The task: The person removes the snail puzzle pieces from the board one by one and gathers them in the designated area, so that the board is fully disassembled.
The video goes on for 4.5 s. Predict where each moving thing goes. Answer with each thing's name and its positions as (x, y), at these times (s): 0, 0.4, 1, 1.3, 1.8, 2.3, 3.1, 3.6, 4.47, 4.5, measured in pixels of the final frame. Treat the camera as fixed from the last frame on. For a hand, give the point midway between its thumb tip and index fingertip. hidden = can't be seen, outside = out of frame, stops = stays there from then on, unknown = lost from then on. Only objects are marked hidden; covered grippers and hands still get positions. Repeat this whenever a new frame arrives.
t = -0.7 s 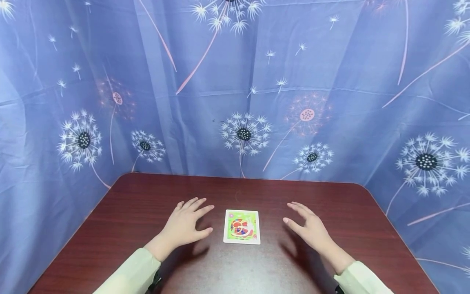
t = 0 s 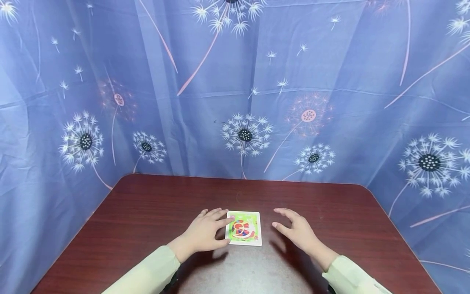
left hand: (234, 230) (240, 233) (246, 236) stops
right hand: (276, 217) (271, 218) (265, 218) (261, 219) (257, 220) (257, 220) (258, 222) (258, 217) (255, 213) (255, 213)

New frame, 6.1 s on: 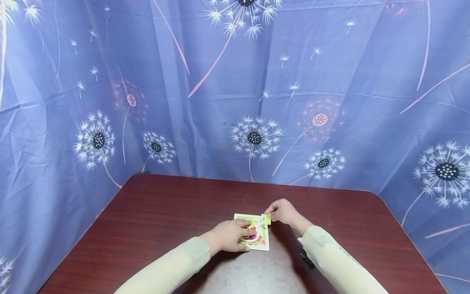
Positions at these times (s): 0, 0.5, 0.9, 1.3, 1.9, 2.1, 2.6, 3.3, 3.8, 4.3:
yellow-green corner puzzle piece: (267, 220) (274, 221) (279, 222) (285, 223) (293, 225) (295, 224) (300, 225) (305, 225) (311, 226) (311, 227)
right hand: (269, 217) (278, 218) (282, 219) (289, 220) (297, 222) (298, 221) (304, 221) (309, 222) (313, 222) (314, 224)

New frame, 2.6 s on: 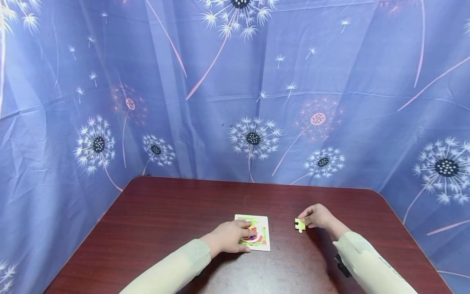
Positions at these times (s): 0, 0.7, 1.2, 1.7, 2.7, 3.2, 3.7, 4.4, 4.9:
yellow-green corner puzzle piece: (300, 225) (305, 225) (311, 225) stops
right hand: (304, 221) (309, 221) (314, 222) (314, 223) (313, 221) (296, 214) (282, 214) (266, 216) (262, 217)

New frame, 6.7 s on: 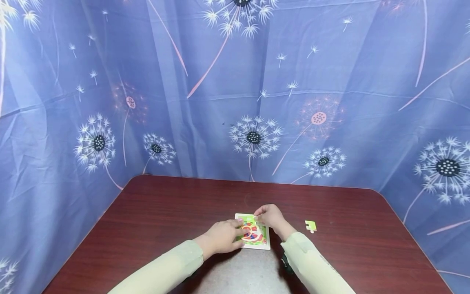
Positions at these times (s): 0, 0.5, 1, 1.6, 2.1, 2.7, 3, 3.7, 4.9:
green edge puzzle piece with red tips: (252, 220) (252, 219) (253, 219) (259, 218) (266, 219) (277, 218) (282, 219) (291, 221) (291, 223)
right hand: (257, 219) (258, 219) (259, 218) (265, 217) (273, 217) (283, 216) (289, 217) (298, 221) (298, 221)

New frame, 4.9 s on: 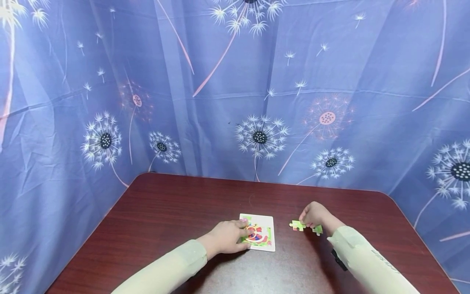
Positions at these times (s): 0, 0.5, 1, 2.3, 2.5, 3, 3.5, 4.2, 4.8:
right hand: (304, 224) (304, 224) (305, 224) (267, 220) (264, 219) (256, 217) stops

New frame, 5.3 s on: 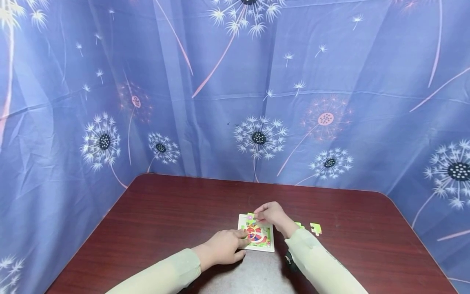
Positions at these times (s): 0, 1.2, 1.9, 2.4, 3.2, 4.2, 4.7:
green corner puzzle piece with pink spot: (251, 219) (274, 224) (280, 224) stops
left hand: (250, 247) (249, 245) (249, 245) (248, 244) (248, 245) (248, 245) (260, 247)
right hand: (257, 217) (281, 219) (286, 223) (285, 223) (284, 223) (284, 223) (277, 222)

